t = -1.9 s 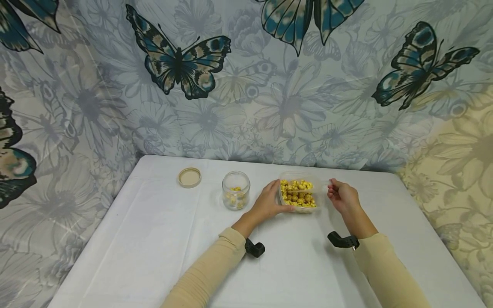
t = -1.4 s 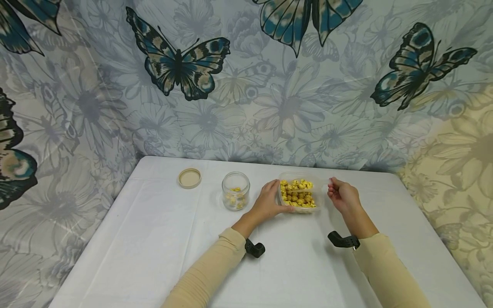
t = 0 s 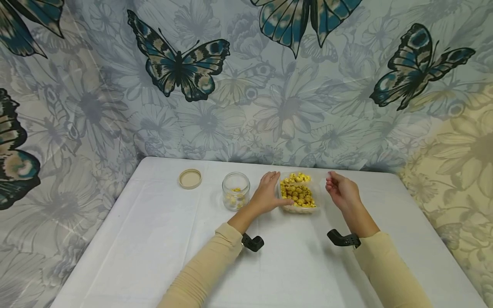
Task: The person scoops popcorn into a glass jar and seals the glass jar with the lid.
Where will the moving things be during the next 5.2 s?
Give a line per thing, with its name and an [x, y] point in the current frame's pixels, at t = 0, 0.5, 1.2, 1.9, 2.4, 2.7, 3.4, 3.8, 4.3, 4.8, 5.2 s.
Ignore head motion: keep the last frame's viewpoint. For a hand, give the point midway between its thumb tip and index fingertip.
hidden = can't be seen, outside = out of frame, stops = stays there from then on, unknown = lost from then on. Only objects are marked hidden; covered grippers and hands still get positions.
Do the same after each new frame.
translucent plastic scoop: [304, 178] [302, 172] [293, 169] [279, 169] [271, 172] [267, 173] [266, 174] [264, 171] [261, 169] stops
left hand: [294, 186] [290, 178] [275, 172] [258, 173] [247, 175] [242, 180] [242, 186] stops
right hand: [338, 172] [337, 166] [327, 160] [313, 160] [304, 164] [301, 165] [298, 165] [296, 159] [288, 152] stops

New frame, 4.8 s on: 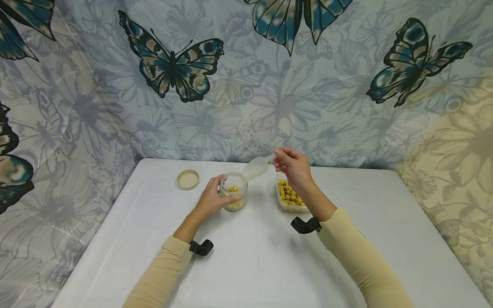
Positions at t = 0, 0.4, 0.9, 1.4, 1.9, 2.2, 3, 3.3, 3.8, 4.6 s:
translucent plastic scoop: [257, 168] [258, 168] [261, 168] [262, 168] [263, 167] [267, 165] [278, 161] [287, 158] [297, 160] [306, 172]
left hand: [239, 186] [238, 186] [238, 186] [238, 186] [238, 185] [240, 181] [256, 173] [264, 173] [275, 177] [289, 188]
right hand: [283, 149] [285, 151] [289, 151] [290, 151] [293, 151] [297, 150] [313, 147] [322, 144] [331, 146] [337, 153]

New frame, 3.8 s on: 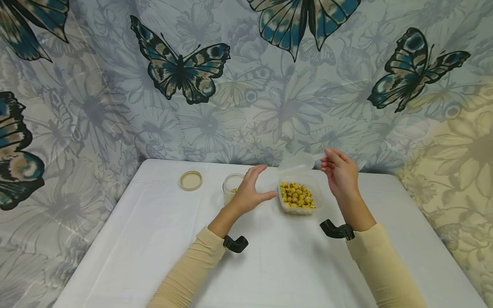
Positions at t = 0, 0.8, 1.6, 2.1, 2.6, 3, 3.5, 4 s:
translucent plastic scoop: [300, 163] [308, 174] [314, 182] [316, 185] [312, 187] [312, 189] [308, 194] [304, 194]
left hand: [278, 179] [292, 189] [293, 195] stops
right hand: [333, 149] [339, 156] [342, 162] [340, 165] [329, 168] [332, 171] [334, 182] [330, 189]

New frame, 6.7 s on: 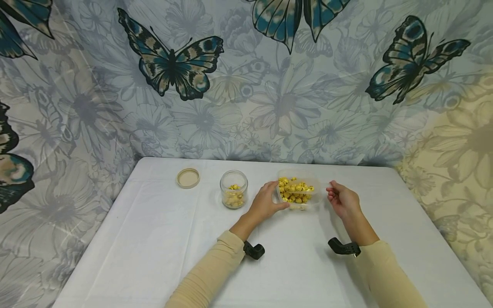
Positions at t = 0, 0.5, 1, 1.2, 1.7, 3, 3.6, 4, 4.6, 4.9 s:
translucent plastic scoop: [303, 186] [304, 185] [305, 183] [305, 182] [306, 177] [299, 167] [287, 165] [278, 164] [270, 166] [267, 168]
left hand: [291, 193] [291, 193] [289, 189] [289, 187] [289, 182] [275, 170] [259, 169] [249, 171] [241, 176] [240, 180]
right hand: [339, 182] [340, 180] [340, 178] [341, 176] [341, 171] [334, 159] [321, 156] [313, 155] [304, 158] [300, 160]

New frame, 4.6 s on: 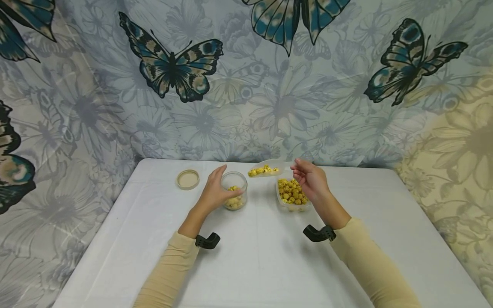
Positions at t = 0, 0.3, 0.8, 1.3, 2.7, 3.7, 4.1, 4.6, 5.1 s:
translucent plastic scoop: [270, 168] [266, 169] [265, 171] [265, 172] [258, 170] [258, 171] [259, 170] [261, 171] [264, 169]
right hand: [303, 159] [299, 161] [297, 162] [294, 161] [286, 153] [286, 156] [288, 156] [290, 156] [294, 155]

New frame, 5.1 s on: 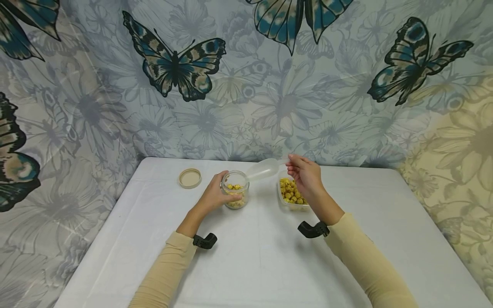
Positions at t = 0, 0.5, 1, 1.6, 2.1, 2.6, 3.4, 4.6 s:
translucent plastic scoop: [267, 169] [276, 164] [290, 160] [302, 160] [306, 164] [309, 172] [311, 179] [310, 183]
left hand: [241, 183] [245, 175] [255, 171] [270, 173] [284, 180] [287, 185] [290, 191] [292, 191]
right hand: [296, 154] [308, 151] [323, 146] [334, 144] [334, 146] [333, 152] [327, 158] [329, 162]

